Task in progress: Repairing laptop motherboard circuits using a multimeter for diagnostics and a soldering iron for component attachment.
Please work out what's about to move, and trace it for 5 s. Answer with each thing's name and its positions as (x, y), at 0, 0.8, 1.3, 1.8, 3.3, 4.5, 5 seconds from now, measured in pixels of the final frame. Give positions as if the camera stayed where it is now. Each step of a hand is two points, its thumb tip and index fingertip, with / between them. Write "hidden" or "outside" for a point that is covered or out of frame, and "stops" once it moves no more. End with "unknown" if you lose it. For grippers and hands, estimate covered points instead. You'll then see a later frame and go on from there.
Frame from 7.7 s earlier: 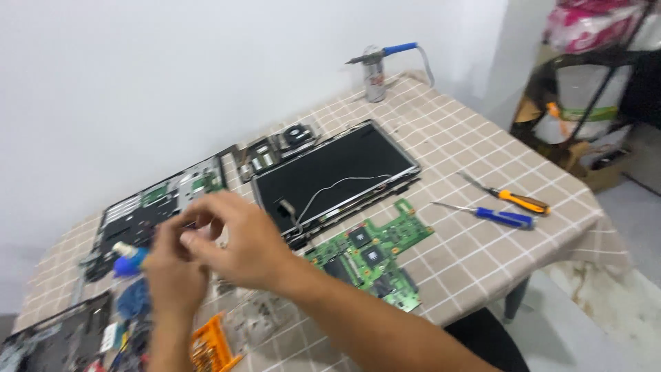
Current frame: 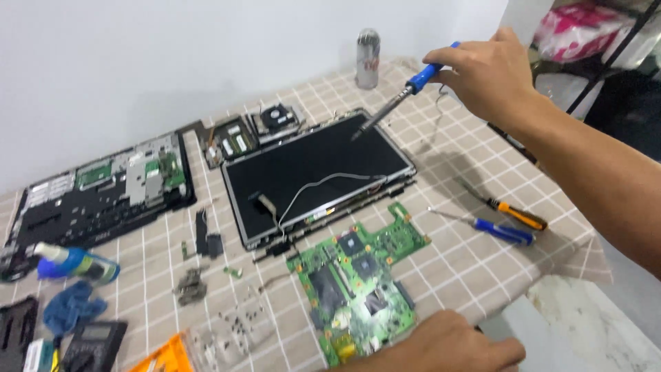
blue-handled soldering iron: (409, 89) (422, 142) (413, 171) (419, 184) (407, 203) stops
green laptop motherboard: (353, 281) (353, 281) (368, 276) (374, 296) (373, 308) stops
left hand: (516, 367)/(497, 356) outside (375, 251)/(356, 221) (393, 271)/(376, 225) (389, 275)/(367, 247) stops
right hand: (429, 75)/(429, 60) (435, 111)/(449, 88) (416, 141)/(424, 135) (424, 142)/(427, 147) (408, 161)/(410, 173) (391, 163)/(409, 171) (393, 163)/(407, 171)

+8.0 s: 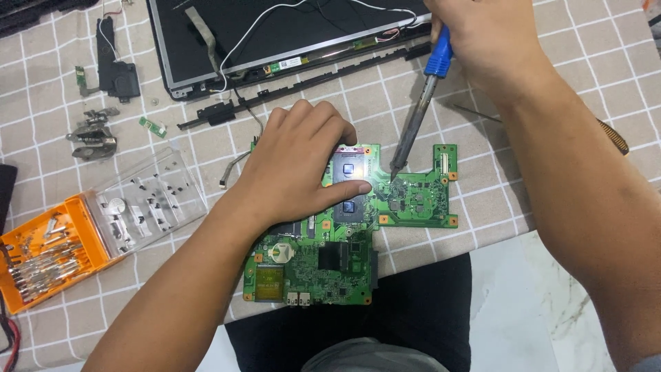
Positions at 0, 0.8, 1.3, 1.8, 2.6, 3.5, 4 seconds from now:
blue-handled soldering iron: (431, 84) (429, 85) (428, 86) (432, 83) (445, 78) stops
left hand: (367, 191)/(348, 145) (368, 190)/(349, 144) (367, 189)/(348, 145) (379, 204)/(339, 146) (390, 199)/(336, 143) stops
right hand: outside/(450, 30) outside/(440, 20) outside/(436, 29) outside/(444, 22) outside/(462, 25) outside/(462, 17) outside/(458, 8)

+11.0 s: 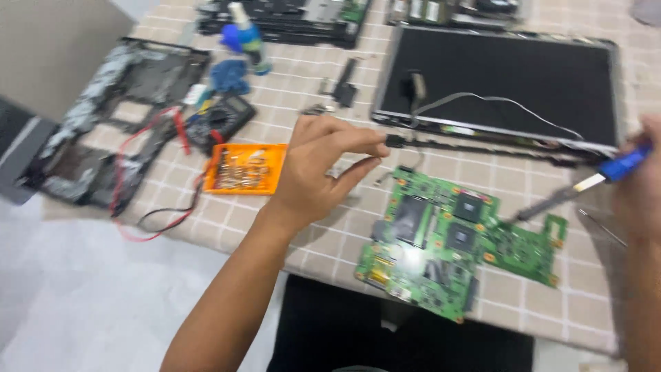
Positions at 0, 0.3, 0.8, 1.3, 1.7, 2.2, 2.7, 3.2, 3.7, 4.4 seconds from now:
blue-handled soldering iron: (591, 182) (600, 178) (623, 182) (612, 185) (590, 187) (577, 186) (583, 183) stops
left hand: (378, 157)/(380, 138) (489, 200)/(517, 177) (509, 224)/(540, 208) (504, 219)/(539, 201) (491, 223)/(498, 227) stops
right hand: (642, 122)/(646, 129) (659, 114)/outside outside outside (633, 124)/(635, 147) (623, 116)/(639, 122) (628, 115)/(642, 123) (633, 115)/(647, 120) stops

